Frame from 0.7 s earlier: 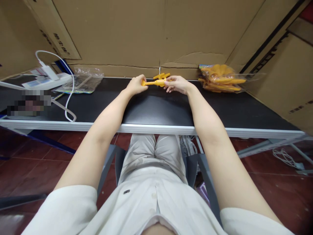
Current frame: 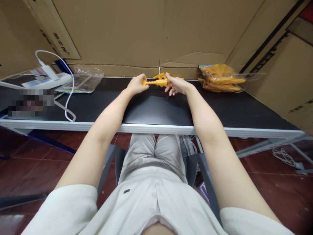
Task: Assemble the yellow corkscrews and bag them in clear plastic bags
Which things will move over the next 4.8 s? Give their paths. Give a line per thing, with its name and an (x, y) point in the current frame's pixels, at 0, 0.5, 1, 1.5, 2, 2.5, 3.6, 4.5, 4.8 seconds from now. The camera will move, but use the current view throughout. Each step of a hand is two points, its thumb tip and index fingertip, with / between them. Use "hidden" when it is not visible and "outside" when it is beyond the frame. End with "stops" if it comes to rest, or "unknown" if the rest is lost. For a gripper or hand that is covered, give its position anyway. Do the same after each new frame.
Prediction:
left hand: (147, 88)/(147, 82) (148, 88)/(148, 81) (148, 87)/(148, 81) (147, 86)/(147, 80) (148, 87)/(148, 80) (147, 87)/(146, 81) (148, 86)/(148, 78) (149, 87)/(149, 78) (152, 87)/(151, 75)
right hand: (158, 74)/(163, 85) (160, 72)/(163, 83) (159, 70)/(163, 83) (163, 73)/(164, 83) (163, 76)/(165, 85) (159, 73)/(163, 82) (159, 71)/(163, 81) (162, 74)/(164, 82) (163, 71)/(163, 78)

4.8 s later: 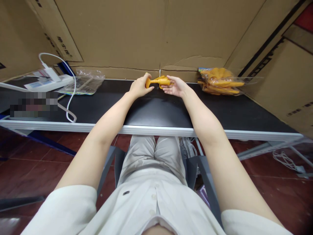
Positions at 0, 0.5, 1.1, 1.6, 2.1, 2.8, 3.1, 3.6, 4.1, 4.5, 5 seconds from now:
yellow T-handle corkscrew: (153, 82) (159, 74) (158, 77) (166, 80) (166, 80) (166, 80) (166, 80) (164, 83) (163, 84) (162, 84) (153, 76)
clear plastic bag with printed header: (85, 82) (85, 82) (85, 82) (85, 82) (88, 83) (118, 80) (138, 87) (139, 85) (135, 87) stops
left hand: (152, 89)/(152, 77) (145, 87)/(145, 79) (143, 87)/(144, 84) (122, 83)/(114, 79) (110, 87)/(98, 87) (127, 89)/(123, 86) (131, 88)/(132, 87) (131, 89)/(130, 89) (132, 91)/(127, 86) (131, 90)/(126, 87) (130, 90)/(125, 88)
right hand: (163, 73)/(163, 81) (155, 77)/(158, 73) (158, 88)/(157, 84) (165, 89)/(163, 87) (166, 90)/(163, 87) (167, 90)/(164, 88) (166, 90)/(164, 88) (169, 90)/(166, 84) (167, 89)/(168, 88) (163, 87)/(167, 85) (161, 82)/(159, 79)

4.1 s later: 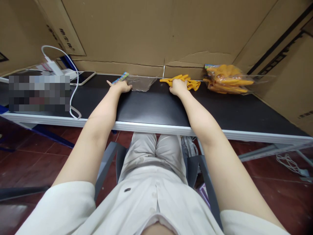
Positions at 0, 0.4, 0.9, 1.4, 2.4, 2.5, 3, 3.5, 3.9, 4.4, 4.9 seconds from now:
yellow T-handle corkscrew: (167, 81) (166, 81) (157, 72) (157, 88) (158, 84) (159, 84) (149, 88) (148, 88) (147, 86) (145, 87) (142, 87)
yellow corkscrew sleeve: hidden hidden (165, 76) (166, 88) (164, 83) (164, 83) (158, 89) (156, 89) (155, 88) (152, 87) (149, 87)
clear plastic bag with printed header: (138, 83) (138, 83) (138, 83) (134, 83) (138, 82) (138, 81) (145, 85) (146, 85) (150, 85) stops
left hand: (135, 88)/(130, 82) (133, 87)/(129, 83) (133, 87)/(128, 84) (144, 83)/(142, 83) (153, 87)/(154, 86) (154, 87)/(155, 87) (141, 71)/(141, 72) (126, 73)/(127, 75) (133, 75)/(134, 77) stops
right hand: (171, 86)/(172, 86) (167, 84)/(171, 82) (165, 79)/(163, 76) (162, 93)/(164, 90) (160, 88)/(161, 84) (160, 88)/(160, 85) (158, 94)/(156, 90) (156, 96)/(154, 89) (155, 95)/(157, 91) (153, 92)/(155, 90) (148, 92)/(150, 88)

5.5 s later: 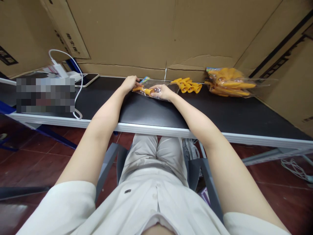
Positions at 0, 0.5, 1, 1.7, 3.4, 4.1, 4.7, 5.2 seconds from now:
yellow T-handle corkscrew: (142, 89) (141, 90) (137, 90) (136, 89) (148, 93) (139, 91) (137, 92) (140, 94)
yellow corkscrew sleeve: (148, 91) (148, 92) (142, 90) (141, 89) (153, 94) (144, 91) (143, 93) (145, 94)
clear plastic bag with printed header: (153, 89) (152, 89) (148, 87) (144, 86) (156, 90) (149, 87) (149, 88) (150, 89)
yellow T-handle corkscrew: (178, 82) (178, 82) (178, 81) (165, 82) (154, 86) (142, 83) (142, 84) (145, 85)
yellow T-handle corkscrew: (184, 82) (184, 82) (184, 82) (184, 82) (184, 82) (182, 83) (172, 79) (164, 87)
left hand: (136, 78)/(141, 81) (135, 79)/(138, 82) (132, 84)/(130, 80) (130, 87)/(128, 84) (143, 89)/(145, 89) (132, 89)/(131, 86) (134, 83)/(134, 81) (139, 86)/(141, 83)
right hand: (148, 96)/(148, 92) (155, 94)/(154, 90) (178, 85)/(183, 82) (167, 88)/(170, 84) (158, 89)/(158, 86) (183, 85)/(179, 83) (175, 86)/(171, 79) (167, 92)/(167, 90)

